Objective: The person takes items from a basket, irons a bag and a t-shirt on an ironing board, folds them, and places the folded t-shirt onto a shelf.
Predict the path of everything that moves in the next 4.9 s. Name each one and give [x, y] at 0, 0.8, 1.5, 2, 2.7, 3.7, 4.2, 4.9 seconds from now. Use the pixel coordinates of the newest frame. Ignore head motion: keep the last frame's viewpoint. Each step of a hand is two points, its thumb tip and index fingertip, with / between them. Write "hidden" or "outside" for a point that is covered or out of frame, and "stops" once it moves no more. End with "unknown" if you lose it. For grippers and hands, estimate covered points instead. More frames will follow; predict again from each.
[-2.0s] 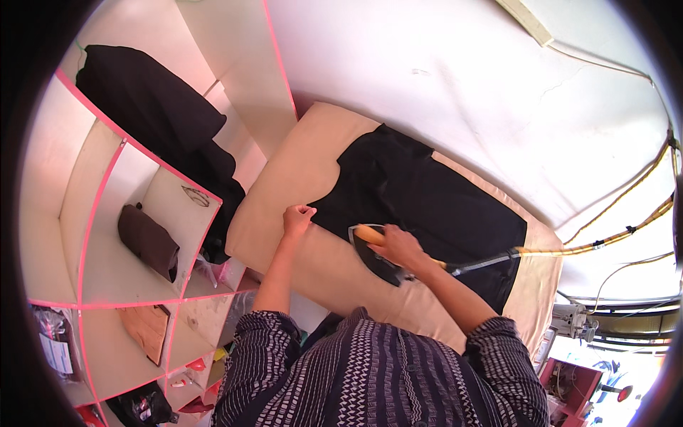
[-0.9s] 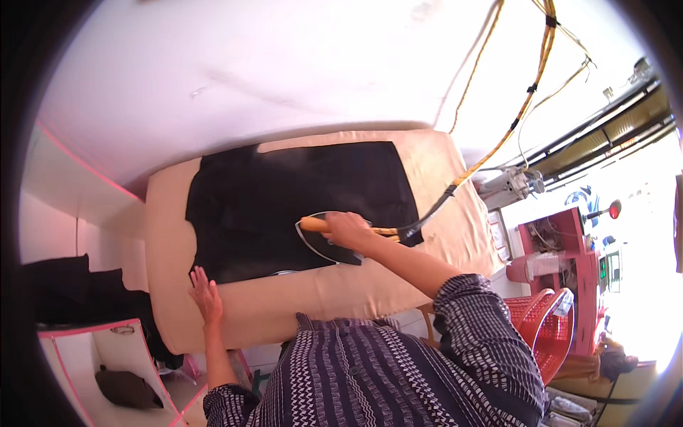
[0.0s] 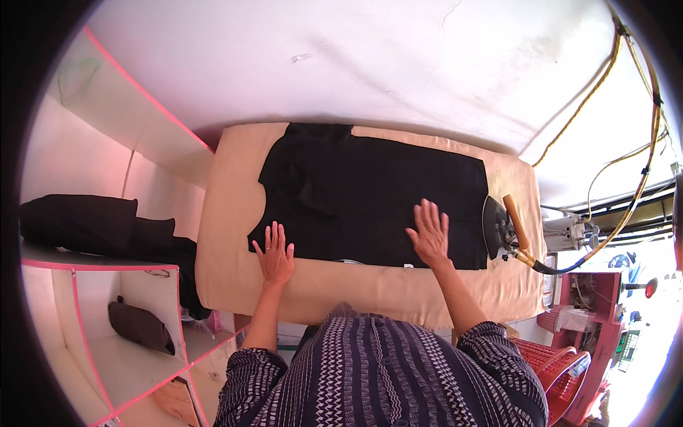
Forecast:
black printed t-shirt: [368, 200] [368, 200] [360, 196] [368, 200] [373, 201] [373, 201] [367, 207] [362, 230]
left hand: [291, 245]/[282, 226] [296, 242]/[284, 219] [278, 200]/[304, 214] [283, 202]/[286, 209] [287, 220]/[281, 202] [313, 230]/[308, 207] [267, 166]/[267, 158] [260, 187]/[263, 183]
right hand: [417, 229]/[429, 206] [332, 172]/[346, 160] [303, 191]/[309, 180] [342, 231]/[344, 240] [327, 241]/[331, 216] [478, 213]/[490, 194] [470, 179]/[467, 162] [459, 221]/[455, 204]

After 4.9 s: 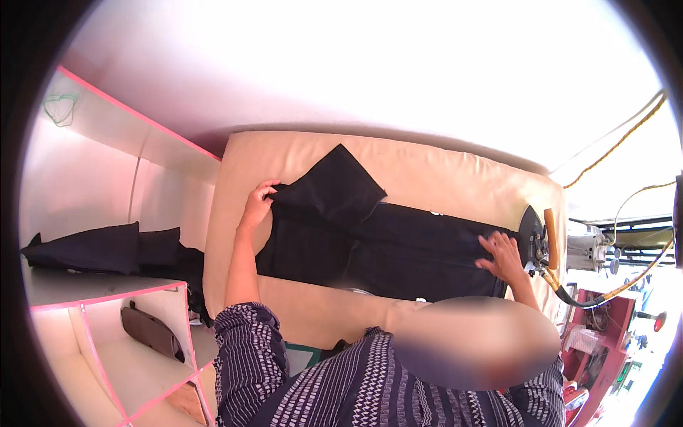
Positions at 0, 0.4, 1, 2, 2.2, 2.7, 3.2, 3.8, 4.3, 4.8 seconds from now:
steam iron with orange handle: [537, 241] [537, 241] [537, 241] [530, 241] [528, 237] [515, 240] [324, 208] [413, 243] [510, 240] [517, 244]
black printed t-shirt: [379, 246] [380, 248] [387, 244] [382, 234] [382, 234] [382, 234] [382, 234] [382, 234] [382, 234] [388, 233]
left hand: [269, 200]/[273, 197] [269, 201]/[276, 194] [269, 186]/[271, 180] [391, 241]/[393, 231] [295, 256]/[292, 248] [278, 241]/[273, 246] [289, 251]/[285, 257] [290, 251]/[285, 251] [284, 254]/[276, 253] [280, 225]/[287, 223]
right hand: [482, 253]/[480, 234] [344, 187]/[360, 173] [423, 268]/[423, 261] [532, 226]/[547, 217] [534, 227]/[543, 224] [516, 223]/[524, 216] [307, 198]/[328, 187] [408, 237]/[420, 226] [518, 219]/[529, 220] [341, 269]/[339, 265]

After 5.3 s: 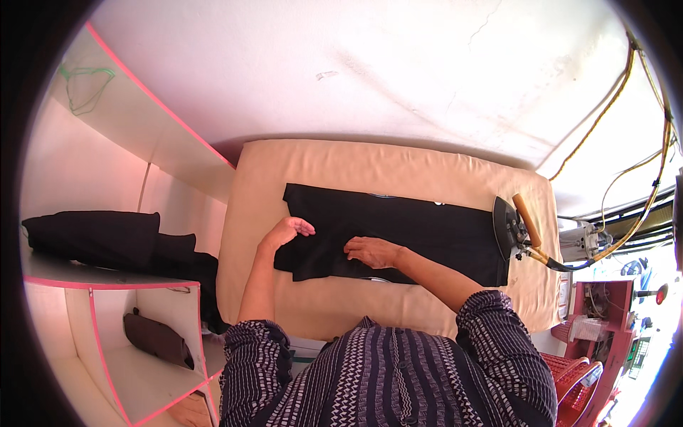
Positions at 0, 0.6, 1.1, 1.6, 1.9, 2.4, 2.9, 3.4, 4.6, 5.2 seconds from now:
steam iron with orange handle: [512, 227] [512, 227] [512, 227] [514, 221] [511, 224] [522, 219] [528, 224] [528, 224] [528, 224] [522, 222]
black printed t-shirt: [390, 237] [388, 236] [394, 237] [396, 233] [396, 233] [396, 233] [388, 237] [385, 233] [340, 228] [362, 240]
left hand: [292, 237]/[311, 230] [293, 229]/[301, 223] [299, 226]/[294, 216] [392, 221]/[399, 213] [378, 236]/[379, 230] [365, 250]/[371, 237] [411, 222]/[405, 203] [414, 254]/[414, 234] [384, 231]/[379, 217] [407, 291]/[422, 269]
right hand: [358, 260]/[353, 258] [363, 213]/[366, 210] [375, 248]/[361, 232] [514, 214]/[518, 203] [508, 204]/[514, 193] [522, 214]/[526, 200] [484, 245]/[496, 244] [499, 220]/[490, 215] [400, 228]/[397, 208] [524, 200]/[531, 210]

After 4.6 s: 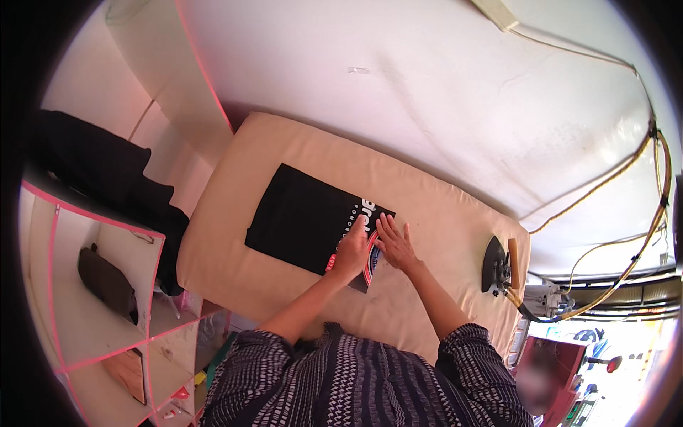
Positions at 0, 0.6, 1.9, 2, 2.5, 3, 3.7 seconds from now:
steam iron with orange handle: [499, 267] [494, 264] [352, 253] [353, 253] [352, 280] [378, 278] [393, 272]
black printed t-shirt: [318, 224] [338, 244] [359, 273] [361, 274] stops
left hand: [365, 237]/[363, 222] [371, 301]/[390, 284] [321, 333]/[324, 336] [321, 331]/[324, 335] [319, 332]/[323, 336] [319, 331]/[322, 336] [327, 328]/[328, 325]
right hand: [379, 239]/[381, 219] [502, 244]/[506, 255] [341, 240]/[358, 229] [341, 239]/[359, 230] [347, 282]/[357, 267] [375, 277]/[383, 264] [391, 267]/[402, 258]

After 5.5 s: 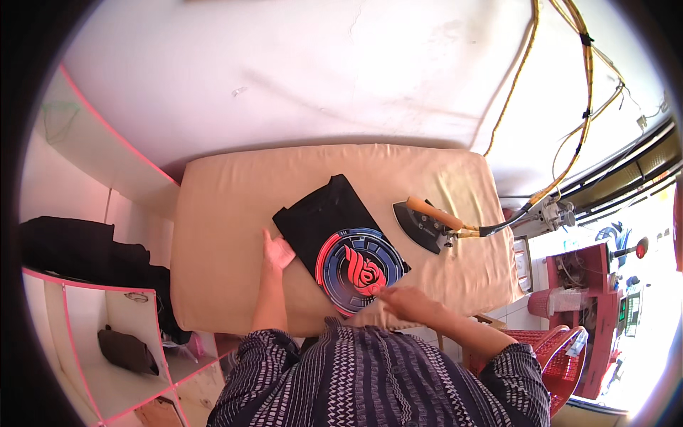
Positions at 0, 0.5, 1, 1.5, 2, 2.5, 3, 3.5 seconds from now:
steam iron with orange handle: [425, 224] [421, 223] [419, 223] [335, 197] [305, 209] [276, 226] [383, 191] [393, 200]
black printed t-shirt: [341, 243] [335, 244] [334, 246] [329, 244] [333, 245] [336, 249] [336, 243] [327, 243]
left hand: [279, 219]/[295, 218] [276, 209]/[265, 203] [328, 194]/[315, 188] [272, 237]/[264, 232] [337, 304]/[330, 302] [344, 309]/[342, 313] [350, 305]/[346, 310] [338, 282]/[352, 291]
right hand: [386, 295]/[379, 285] [414, 220]/[427, 196] [415, 222]/[429, 193] [331, 188]/[347, 178] [303, 203]/[312, 191] [273, 223]/[279, 211] [376, 185]/[378, 171] [366, 285]/[346, 268]

